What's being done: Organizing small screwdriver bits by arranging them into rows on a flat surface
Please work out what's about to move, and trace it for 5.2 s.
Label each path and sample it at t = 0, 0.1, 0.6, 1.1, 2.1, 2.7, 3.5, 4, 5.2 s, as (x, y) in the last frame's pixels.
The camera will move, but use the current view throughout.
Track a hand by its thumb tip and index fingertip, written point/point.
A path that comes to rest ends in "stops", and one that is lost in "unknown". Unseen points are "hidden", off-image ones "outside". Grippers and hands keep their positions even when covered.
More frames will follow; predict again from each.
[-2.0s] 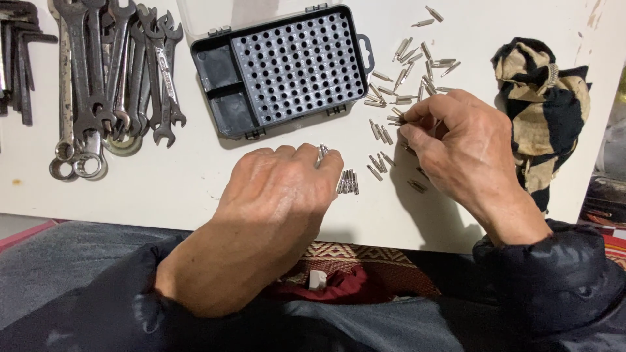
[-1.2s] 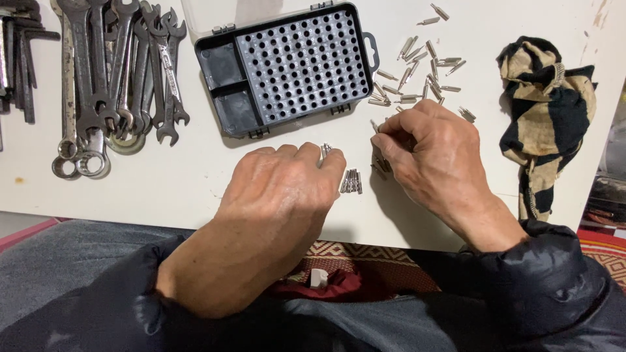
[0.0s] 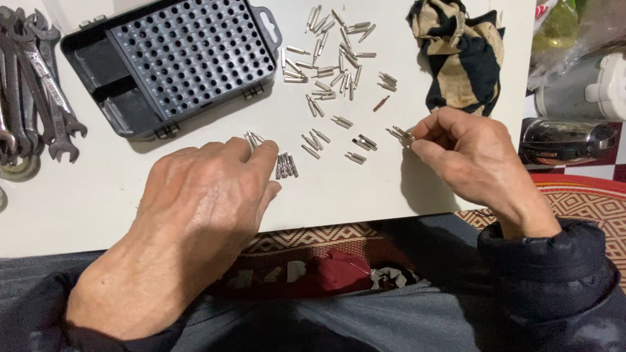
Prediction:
silver screwdriver bit: (406, 140) (404, 145) (394, 144) (393, 140) hidden hidden hidden hidden hidden
silver screwdriver bit: (311, 107) (311, 107) (311, 107) (311, 107) (311, 107) (313, 106) (324, 131) (321, 132) (316, 137)
left hand: (275, 192)/(256, 172) (275, 188)/(255, 176) (277, 187)/(258, 176) (277, 188)/(256, 175) (250, 157)/(242, 181) (208, 163)/(234, 182) (211, 160)/(235, 180) (248, 174)/(253, 171) (221, 162)/(238, 177)
right hand: (418, 146)/(415, 144) (414, 150)/(411, 148) (403, 152)/(398, 145) (399, 145)/(404, 142) (324, 123)/(340, 121) (320, 114)/(326, 107) (333, 134)/(333, 136) (333, 137)/(334, 140) (325, 110)/(327, 119)

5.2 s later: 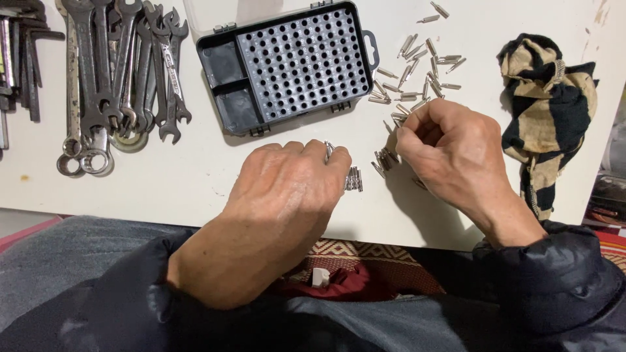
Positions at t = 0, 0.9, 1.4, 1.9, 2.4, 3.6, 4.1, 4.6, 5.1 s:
silver screwdriver bit: (397, 124) (404, 126) (393, 149) (389, 150) (386, 153) (388, 152) stops
left hand: (311, 166)/(324, 182) (305, 164)/(321, 183) (319, 176)/(328, 182) (313, 168)/(324, 183) (317, 169)/(326, 183) (318, 170)/(326, 182) (317, 168)/(322, 184) (311, 169)/(323, 185) (311, 175)/(323, 184)
right hand: (405, 131)/(405, 140) (411, 135)/(408, 128) (407, 154)/(399, 150) (401, 158)/(400, 154) (395, 158)/(397, 158) (399, 153)/(399, 153) (396, 154)/(398, 153) (388, 159)/(398, 156) (383, 160)/(400, 158)

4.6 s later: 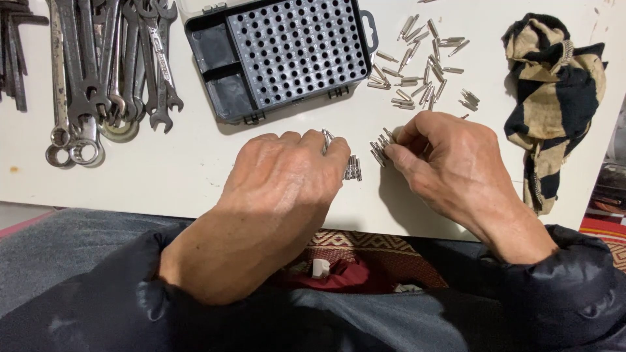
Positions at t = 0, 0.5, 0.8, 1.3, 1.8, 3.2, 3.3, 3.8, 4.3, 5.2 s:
silver screwdriver bit: (388, 135) (389, 136) (389, 135) (391, 136) (474, 150) hidden hidden hidden hidden hidden
silver screwdriver bit: hidden (403, 107) (403, 107) (403, 107) (403, 107) (401, 108) (398, 108) (394, 116) (425, 166) (445, 135)
left hand: (307, 159)/(320, 175) (308, 165)/(321, 174) (313, 163)/(322, 176) (307, 159)/(320, 177) (341, 167)/(328, 177) (330, 156)/(323, 177) (311, 163)/(321, 178) (312, 158)/(319, 174) (305, 171)/(319, 182) (346, 180)/(329, 176)
right hand: (388, 148)/(398, 146) (383, 149)/(400, 148) (402, 143)/(401, 142) (400, 144)/(402, 143) (481, 165)/(482, 171) (412, 116)/(417, 110) (409, 116)/(413, 112) (408, 124)/(407, 123) (439, 170)/(441, 174) (455, 142)/(454, 151)

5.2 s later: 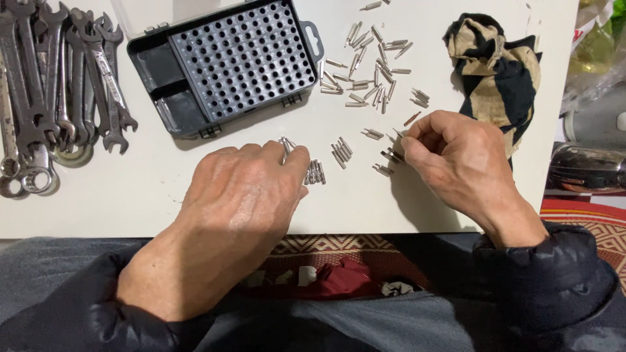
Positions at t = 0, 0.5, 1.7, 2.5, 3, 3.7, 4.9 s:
silver screwdriver bit: (399, 134) (380, 128) stops
silver screwdriver bit: (419, 103) hidden (418, 100) (419, 105) (393, 120) (381, 124) (380, 125)
left hand: (305, 186)/(287, 183) (305, 172)/(284, 171) (298, 190)/(282, 177) (298, 190)/(285, 174) (297, 182)/(285, 178) (303, 181)/(282, 176) (285, 172)/(282, 180)
right hand: (407, 140)/(409, 149) (389, 133)/(388, 132) (430, 109)/(424, 108) (431, 113)/(427, 115) (403, 129)/(403, 129) (397, 125)/(392, 121) (392, 130)/(392, 129)

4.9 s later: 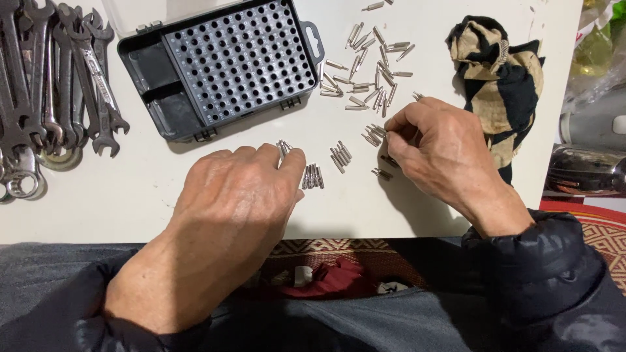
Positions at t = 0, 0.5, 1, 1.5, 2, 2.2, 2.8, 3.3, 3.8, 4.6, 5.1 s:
silver screwdriver bit: (380, 129) (379, 129) (388, 125) (347, 149) stops
small bunch of silver screwdriver bits: (418, 96) (418, 96) (418, 96) (418, 96) (421, 98) (419, 97) (411, 103) (407, 106) (410, 111) (380, 130) (379, 131)
left hand: (283, 179)/(280, 187) (292, 179)/(282, 186) (258, 174)/(274, 189) (297, 172)/(278, 186) (296, 193)/(284, 182) (296, 195)/(281, 184) (301, 189)/(281, 185) (264, 178)/(277, 188) (259, 185)/(278, 195) stops
right hand: (393, 135)/(393, 133) (392, 135)/(390, 132) (396, 131)/(398, 134) (358, 159)/(363, 155) (430, 101)/(436, 101) (422, 104)/(429, 103) (420, 110)/(422, 116) (417, 112)/(418, 113) (407, 115)/(419, 107) (395, 136)/(385, 126) (390, 136)/(387, 131)

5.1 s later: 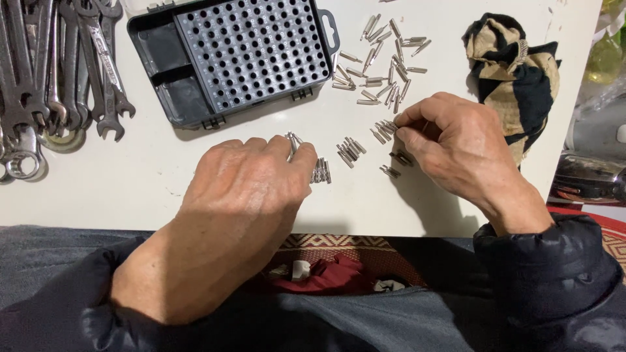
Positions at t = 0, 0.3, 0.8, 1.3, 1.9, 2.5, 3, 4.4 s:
silver screwdriver bit: (404, 91) (404, 91) (407, 89) (406, 93) (411, 97) (368, 128) (386, 130) (353, 160)
left hand: (267, 171)/(288, 186) (268, 171)/(285, 182) (286, 166)/(290, 181) (311, 167)/(291, 170) (304, 167)/(291, 179) (270, 168)/(275, 168) (341, 282)/(321, 250) (312, 219)/(309, 246)
right hand: (402, 132)/(398, 127) (412, 113)/(411, 112) (401, 102)/(410, 118) (414, 98)/(406, 91) (427, 100)/(425, 98) (379, 136)/(366, 126) (388, 139)/(389, 133) (347, 170)/(360, 163)

